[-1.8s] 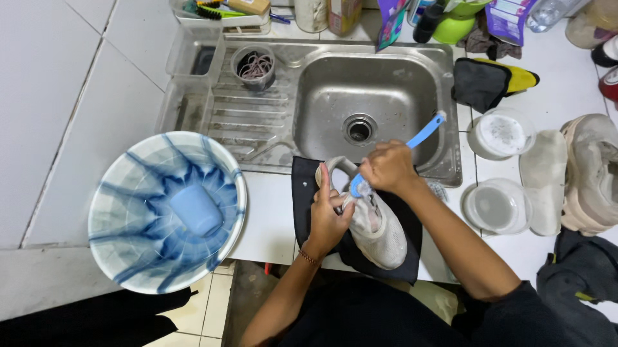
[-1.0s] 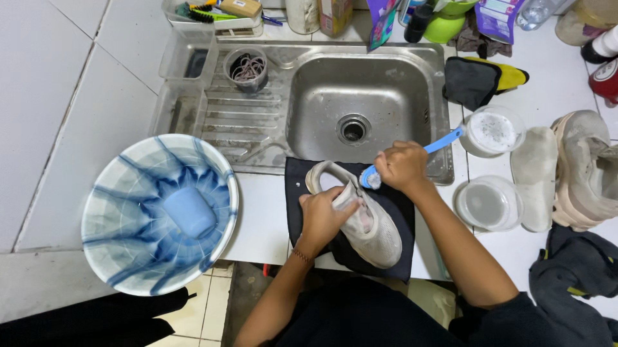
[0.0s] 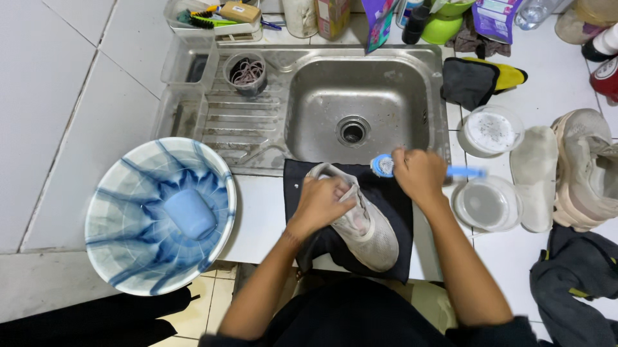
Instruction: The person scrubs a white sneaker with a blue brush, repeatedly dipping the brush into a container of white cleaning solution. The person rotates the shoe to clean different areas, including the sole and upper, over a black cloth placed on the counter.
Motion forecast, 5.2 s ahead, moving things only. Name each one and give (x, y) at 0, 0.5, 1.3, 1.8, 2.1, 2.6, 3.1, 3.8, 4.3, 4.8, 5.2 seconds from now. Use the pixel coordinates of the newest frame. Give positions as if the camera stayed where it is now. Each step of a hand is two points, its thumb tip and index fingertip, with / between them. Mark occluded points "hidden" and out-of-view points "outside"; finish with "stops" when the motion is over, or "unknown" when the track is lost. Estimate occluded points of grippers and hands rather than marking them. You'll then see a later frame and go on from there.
white sneaker: (359, 219) (352, 206) (343, 198) (344, 199) (344, 197) (341, 195) (342, 197) (342, 190) stops
blue brush: (425, 169) (413, 228) (398, 233) (412, 224) (406, 221) (406, 220) (405, 214) (413, 205) (403, 215) stops
left hand: (358, 205)/(349, 197) (352, 206)/(354, 200) (345, 212)/(345, 196) (348, 217)/(350, 199) (346, 220)/(352, 203) (344, 223)/(355, 211) (345, 220)/(351, 205) (352, 186)/(352, 183) (352, 208)/(351, 180) (348, 201)/(348, 181) (352, 211)/(352, 183)
right hand: (400, 157)/(404, 179) (375, 216)/(378, 225) (352, 213)/(362, 214) (364, 217)/(375, 222) (360, 210)/(365, 207) (354, 225)/(364, 226) (357, 210)/(374, 219) (369, 195)/(373, 180) (360, 201)/(366, 193) (354, 190)/(363, 197) (364, 202)/(364, 185)

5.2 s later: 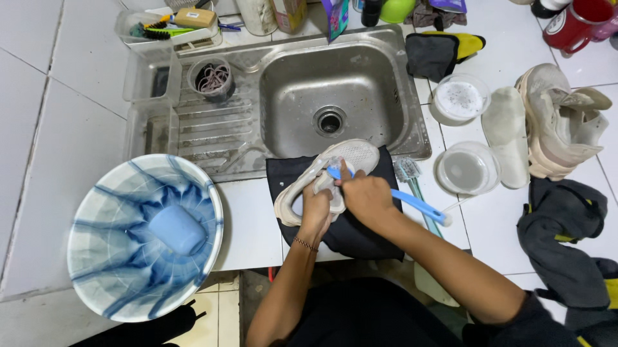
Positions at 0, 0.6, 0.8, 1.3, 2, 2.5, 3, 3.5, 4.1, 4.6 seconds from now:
white sneaker: (325, 180) (325, 179) (326, 178) (327, 177) (322, 169) (324, 164) (329, 164) (324, 173) (338, 170) (374, 159)
blue brush: (388, 192) (382, 199) (397, 166) (402, 183) (392, 173) (363, 209) (411, 190) (360, 190) (373, 133) (417, 132)
left hand: (338, 200)/(333, 173) (340, 199)/(335, 172) (335, 192)/(329, 172) (316, 166)/(333, 165) (320, 161)/(324, 162) (303, 166)/(324, 165) (319, 162)/(326, 167) (315, 173)/(322, 169) (302, 147)/(304, 143) (294, 274)/(296, 260)
right hand: (348, 190)/(345, 173) (337, 189)/(336, 197) (386, 164)/(373, 150) (359, 175)/(372, 184) (351, 161)/(354, 155) (322, 205)/(339, 208) (376, 166)/(377, 158) (321, 209)/(342, 176) (359, 146)/(362, 145) (389, 140)/(394, 132)

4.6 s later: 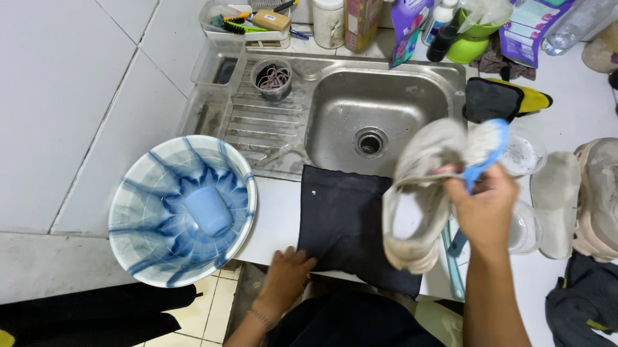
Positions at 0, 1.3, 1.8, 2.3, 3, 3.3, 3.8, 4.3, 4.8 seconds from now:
white sneaker: (423, 193) (365, 220) (362, 225) (369, 230) (373, 231) stops
blue brush: (475, 178) (538, 176) (593, 169) (564, 176) (421, 188) (423, 174) (410, 183) (412, 180) (428, 174)
left hand: (308, 283)/(314, 269) (370, 209)/(378, 210) (372, 211)/(370, 218) (367, 211)/(361, 230) (376, 226)/(384, 206) (377, 228)/(383, 210) (379, 229)/(385, 208) (375, 226)/(379, 205) (376, 229)/(378, 206)
right hand: (443, 179)/(451, 172) (499, 149)/(505, 149) (542, 149)/(542, 156) (546, 175)/(530, 157) (380, 190)/(391, 203) (384, 180)/(397, 188) (374, 192)/(385, 201) (376, 187)/(389, 199) (393, 177)/(403, 188)

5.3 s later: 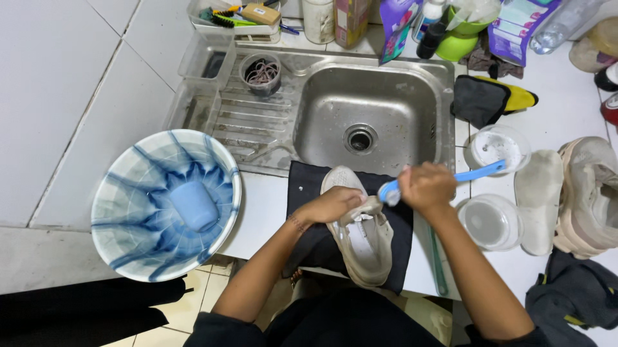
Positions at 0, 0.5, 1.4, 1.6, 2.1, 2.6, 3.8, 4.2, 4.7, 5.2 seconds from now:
white sneaker: (358, 227) (363, 231) (362, 234) (360, 234) (361, 231) (352, 239) (351, 243) (355, 239) stops
blue brush: (440, 180) (384, 163) (376, 146) (403, 165) (432, 174) (400, 149) (382, 178) (391, 166) (395, 169) (396, 161)
left hand: (364, 205)/(364, 211) (358, 194)/(355, 205) (355, 203)/(350, 211) (363, 209)/(357, 220) (362, 214)/(366, 209) (360, 206)/(358, 210) (357, 210)/(359, 216) (359, 209)/(359, 213) stops
right hand: (410, 175)/(416, 189) (347, 186)/(359, 195) (340, 172)/(358, 180) (368, 173)/(383, 185) (399, 171)/(404, 192) (367, 171)/(383, 179) (347, 212)/(369, 214) (360, 190)/(379, 196) (364, 191)/(381, 195) (364, 180)/(383, 187)

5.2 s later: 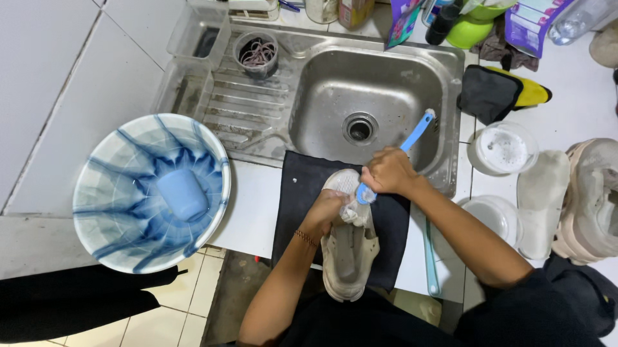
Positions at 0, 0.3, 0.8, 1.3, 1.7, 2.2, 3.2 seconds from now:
white sneaker: (349, 234) (349, 234) (350, 214) (352, 202) (350, 204) (349, 207) (347, 214)
blue brush: (396, 156) (401, 157) (567, 173) (616, 182) (561, 191) (448, 163) (364, 144)
left hand: (355, 202)/(355, 204) (354, 196)/(355, 198) (348, 171)/(334, 194) (355, 214)/(349, 177) (336, 181)/(320, 203) (346, 173)/(346, 183) (336, 176)/(340, 187)
right hand: (361, 175)/(381, 183) (364, 178)/(380, 184) (524, 148)/(522, 150) (551, 154)/(564, 155) (540, 163)/(549, 144) (408, 154)/(427, 169) (330, 182)/(345, 178)

